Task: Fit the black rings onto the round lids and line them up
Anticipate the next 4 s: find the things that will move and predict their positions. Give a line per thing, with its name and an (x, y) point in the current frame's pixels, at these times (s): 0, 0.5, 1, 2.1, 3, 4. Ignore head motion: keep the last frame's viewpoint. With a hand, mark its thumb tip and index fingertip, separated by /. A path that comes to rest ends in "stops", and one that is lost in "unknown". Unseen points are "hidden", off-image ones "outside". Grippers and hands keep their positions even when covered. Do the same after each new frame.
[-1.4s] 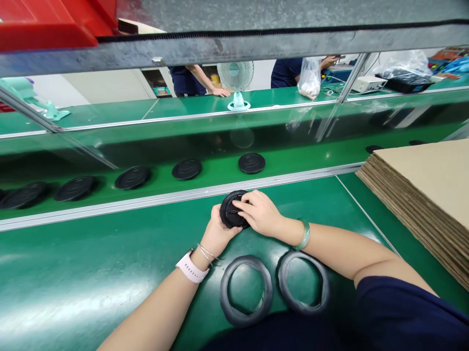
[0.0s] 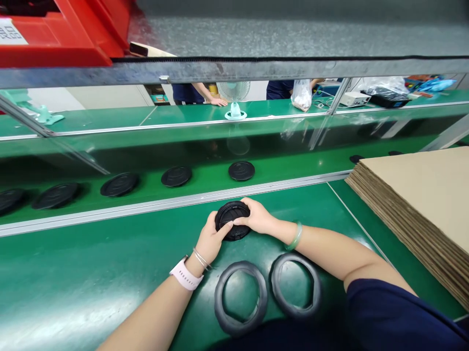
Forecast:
round black lid: (232, 220) (293, 165) (290, 164) stops
black plastic ring: (241, 297) (241, 298) (251, 229) (238, 222) (241, 224) (241, 224)
left hand: (231, 221)/(226, 215) (247, 266)/(239, 265) (248, 254)/(251, 231) (240, 238)/(238, 215) (238, 232)/(238, 220) (239, 232)/(239, 220)
right hand: (233, 223)/(236, 210) (278, 175)/(279, 165) (269, 181)/(266, 176) (267, 182)/(262, 180) (280, 179)/(270, 177) (278, 178)/(269, 177)

